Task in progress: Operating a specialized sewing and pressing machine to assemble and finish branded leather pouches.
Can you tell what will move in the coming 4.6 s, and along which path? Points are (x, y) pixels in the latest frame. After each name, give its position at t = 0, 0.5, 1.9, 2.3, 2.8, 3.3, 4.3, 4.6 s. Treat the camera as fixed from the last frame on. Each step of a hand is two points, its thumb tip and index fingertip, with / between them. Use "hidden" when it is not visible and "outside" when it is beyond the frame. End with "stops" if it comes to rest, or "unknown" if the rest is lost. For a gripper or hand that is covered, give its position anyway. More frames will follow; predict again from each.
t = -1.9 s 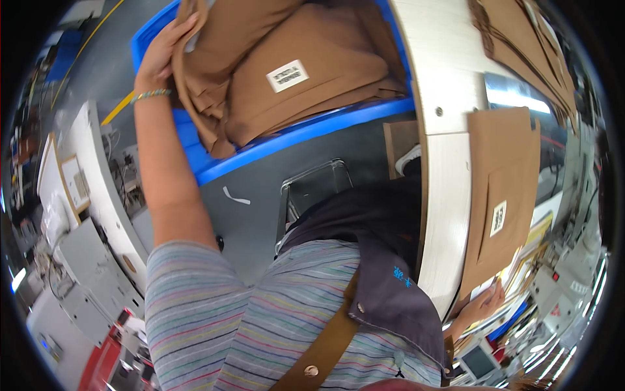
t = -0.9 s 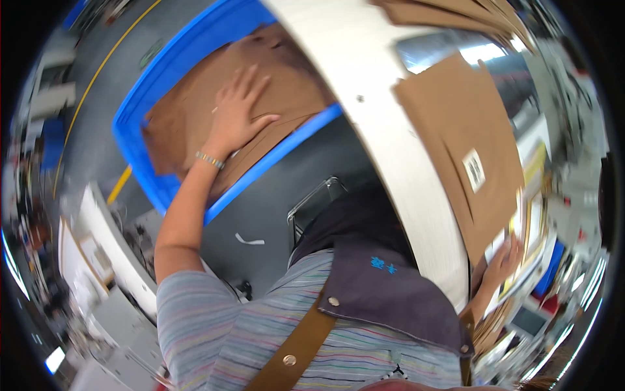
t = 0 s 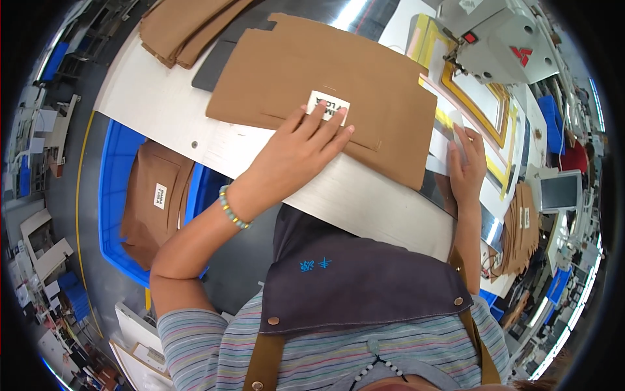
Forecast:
brown labelled pouch panel: (327, 93) (239, 122) (158, 207) stops
brown labelled pouch panel: hidden outside outside outside (368, 112) (340, 106) (317, 93) (317, 92)
white backing strip: (456, 125) (454, 127) (522, 203) (514, 192) (505, 179) hidden hidden hidden
left hand: (320, 150)/(345, 130) (166, 150)/(169, 130) outside unknown
right hand: (453, 145)/(455, 126) (451, 148)/(452, 128) (521, 217)/(520, 205) (516, 198)/(515, 186) (505, 179)/(504, 169) (410, 181)/(403, 150) (399, 176)/(395, 142) (400, 176)/(395, 142)

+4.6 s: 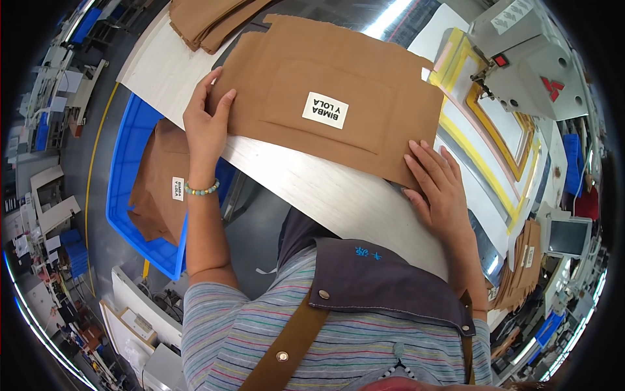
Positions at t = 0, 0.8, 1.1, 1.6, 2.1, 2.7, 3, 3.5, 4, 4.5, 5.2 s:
brown labelled pouch panel: (330, 95) (330, 97) (333, 96) (336, 33) (403, 55) (500, 124) (497, 124) (495, 118) (493, 117) (498, 119) (503, 119)
left hand: (233, 91)/(220, 71) (237, 90)/(237, 77) (241, 94)/(240, 75) (225, 25)/(229, 3) (302, 18)/outside (426, 53)/(425, 42) (425, 88)/(442, 76) (425, 91)/(441, 78) (426, 90)/(442, 78) (426, 91)/(442, 78) (418, 89)/(440, 73)

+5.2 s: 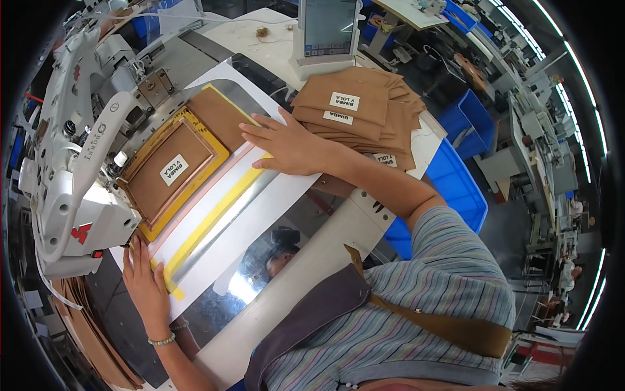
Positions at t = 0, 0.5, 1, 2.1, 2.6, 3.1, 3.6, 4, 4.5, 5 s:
left hand: (156, 264)/(140, 240) (149, 266)/(140, 252) (166, 266)/(149, 248) (169, 268)/(142, 249) (171, 270)/(147, 250) (170, 271)/(146, 250) (167, 272)/(146, 250) (167, 272)/(146, 250) (169, 267)/(147, 248) (139, 273)/(111, 259)

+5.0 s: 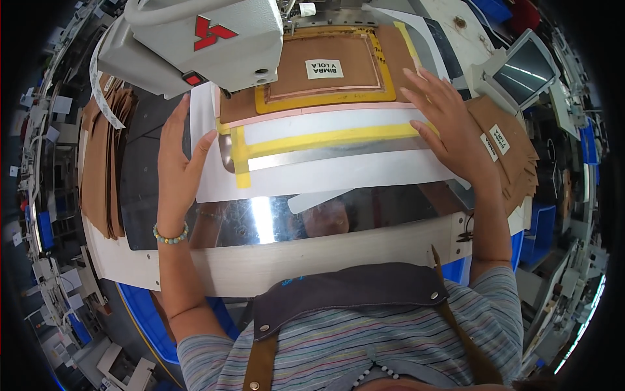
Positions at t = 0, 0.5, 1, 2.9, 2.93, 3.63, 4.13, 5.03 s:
brown labelled pouch panel: (323, 62) (323, 62) (323, 62) (323, 62) (323, 62) (326, 71) (326, 70) (334, 79)
left hand: (214, 133)/(190, 99) (202, 82)/(171, 63) (189, 81)/(163, 64) (185, 82)/(161, 65) (183, 83)/(161, 67) (236, 132)/(234, 105) stops
right hand: (414, 121)/(404, 92) (299, 73)/(282, 75) (298, 75)/(277, 77) (297, 84)/(275, 82) (297, 84)/(275, 82) (347, 50)/(337, 42) (401, 78)/(395, 52) (413, 117)/(421, 114)

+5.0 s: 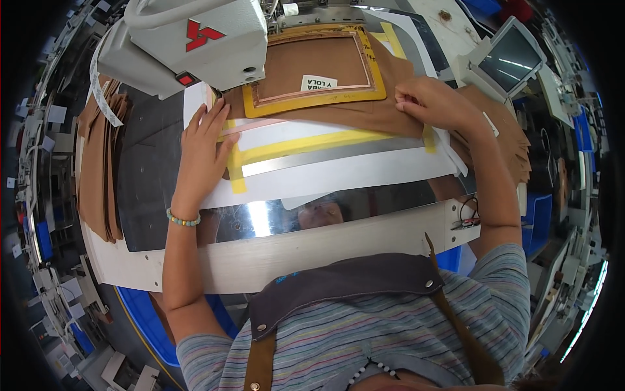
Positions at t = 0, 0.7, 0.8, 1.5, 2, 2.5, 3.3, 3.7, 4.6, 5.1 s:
brown labelled pouch panel: (320, 76) (246, 183) (233, 193) (233, 204) (241, 205) (242, 223) (241, 221) (242, 212) (245, 217) (161, 227)
white backing strip: (308, 200) (308, 200) (308, 200) (308, 200) (308, 200) (308, 200) (308, 200) (324, 207) (359, 140) (344, 146)
small metal thread snips: (468, 223) (468, 223) (468, 223) (470, 223) (485, 208) (307, 152) hidden hidden (380, 145) (420, 107)
left hand: (232, 132)/(226, 108) (189, 195)/(190, 166) (167, 203)/(169, 177) (195, 185)/(180, 162) (218, 175)/(212, 161) (215, 205)/(213, 182) (211, 212)/(212, 187) (205, 200)/(206, 184) (199, 192)/(203, 177) (114, 201)/(110, 191)
right hand: (399, 108)/(408, 105) (404, 198)/(403, 186) (455, 184)/(457, 173) (478, 226)/(478, 208) (483, 203)/(481, 192) (319, 152)/(293, 133) (265, 131)/(277, 121) (325, 214)/(310, 197) (374, 141)/(372, 136) (393, 100)/(387, 76)

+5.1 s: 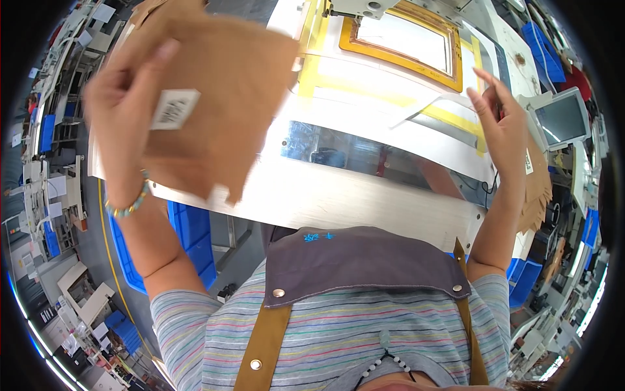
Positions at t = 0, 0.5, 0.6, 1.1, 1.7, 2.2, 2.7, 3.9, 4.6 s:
brown labelled pouch panel: (210, 103) (280, 113) (279, 113) (281, 114) (281, 112) (281, 111) (279, 111) stops
small metal thread snips: (498, 106) (430, 103) (389, 124) (326, 146) (324, 143) (322, 143) (320, 151) (318, 152) (314, 148)
left hand: (175, 50)/(173, 41) (290, 180)/(306, 160) (290, 189)/(301, 166) (300, 188)/(307, 159) (301, 188)/(310, 158) stops
right hand: (473, 93)/(473, 73) (427, 112)/(410, 94) (385, 135)/(377, 115) (328, 157)/(339, 148) (327, 155)/(340, 147) (328, 156)/(337, 145) (327, 161)/(336, 149) (326, 159)/(335, 150) (322, 156)/(330, 149)

